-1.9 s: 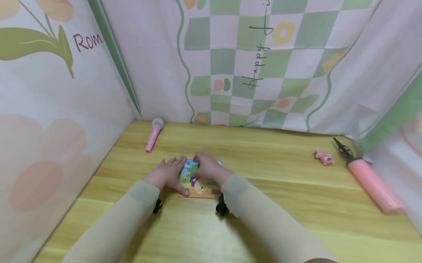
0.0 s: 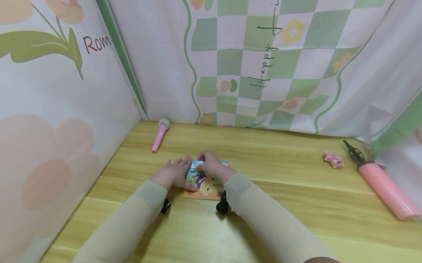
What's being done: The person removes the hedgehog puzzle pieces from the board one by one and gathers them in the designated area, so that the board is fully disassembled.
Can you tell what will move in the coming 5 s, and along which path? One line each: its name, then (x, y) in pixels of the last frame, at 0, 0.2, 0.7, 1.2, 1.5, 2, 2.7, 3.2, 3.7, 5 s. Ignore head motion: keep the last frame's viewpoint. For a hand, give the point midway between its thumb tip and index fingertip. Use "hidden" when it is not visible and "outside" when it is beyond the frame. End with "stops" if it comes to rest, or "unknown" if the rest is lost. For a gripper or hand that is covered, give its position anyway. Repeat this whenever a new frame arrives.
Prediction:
sky and green leaf corner puzzle piece: (196, 166) (197, 166) (220, 155) (246, 168) stops
right hand: (205, 165) (206, 162) (230, 152) (254, 162) (253, 162) (229, 159) (209, 170) (209, 169) (211, 168) (216, 164)

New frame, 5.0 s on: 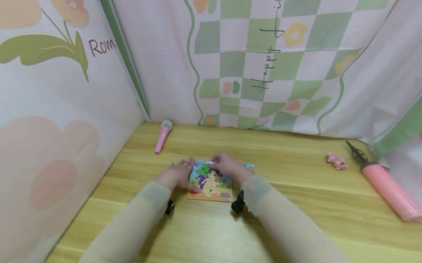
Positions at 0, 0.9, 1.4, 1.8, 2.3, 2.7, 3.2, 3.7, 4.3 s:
purple spikes and leaf puzzle piece: (211, 167) (272, 167) (275, 170) stops
pink butterfly corner puzzle piece: (224, 170) (224, 170) (224, 170) (224, 170) (224, 170) (224, 170) (222, 169) (222, 167) (271, 152)
right hand: (218, 165) (278, 162) (283, 166) (271, 157) (229, 168) (225, 174) (225, 173) (226, 168) (275, 155)

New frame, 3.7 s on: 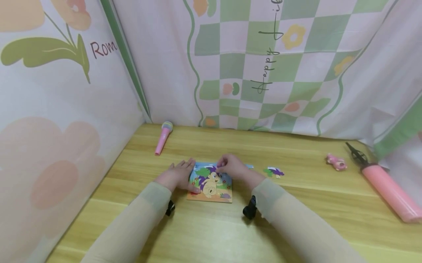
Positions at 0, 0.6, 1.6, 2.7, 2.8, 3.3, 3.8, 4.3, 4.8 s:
pink butterfly corner puzzle piece: (222, 168) (271, 153) (301, 177) stops
blue and purple edge puzzle piece: (198, 181) (198, 181) (198, 181) (198, 181) (198, 181) (198, 180) (198, 179) (200, 177) (230, 154)
right hand: (226, 168) (274, 155) (300, 170) (211, 179) (210, 179) (209, 177) (210, 175) (212, 171) (243, 151)

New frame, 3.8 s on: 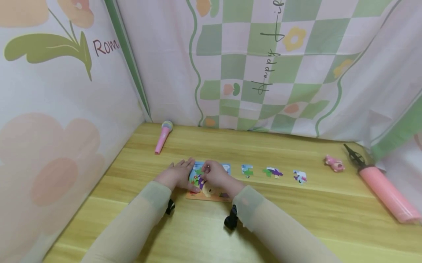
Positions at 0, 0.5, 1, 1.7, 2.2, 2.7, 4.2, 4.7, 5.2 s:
blue and purple edge puzzle piece: (198, 179) (200, 176) (230, 153) (248, 188) stops
beige hedgehog body puzzle piece: (209, 182) (209, 182) (209, 182) (209, 182) (209, 182) (209, 182) (208, 181) (211, 180) (255, 166)
right hand: (210, 174) (212, 170) (243, 151) (260, 183) (255, 173) (221, 175) (214, 182) (219, 174) (262, 169)

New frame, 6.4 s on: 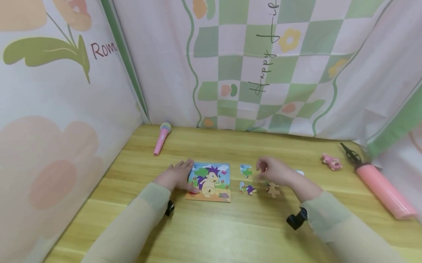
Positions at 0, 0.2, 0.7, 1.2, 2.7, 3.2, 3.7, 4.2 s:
beige and blue flower puzzle piece: (222, 183) (222, 183) (222, 183) hidden hidden (219, 181) (222, 179) (235, 169)
right hand: (266, 174) (252, 169) (225, 180) (221, 183) (221, 181) (224, 180) (225, 180) (242, 167)

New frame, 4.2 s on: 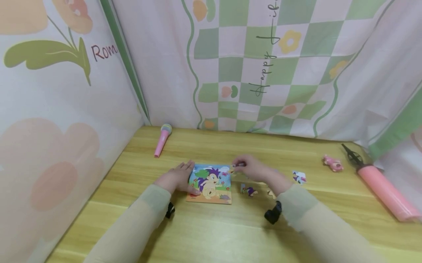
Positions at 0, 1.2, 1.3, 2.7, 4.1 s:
beige and blue flower puzzle piece: (236, 171) (300, 196) stops
right hand: (243, 169) (308, 193) (308, 193) (206, 193) (209, 191)

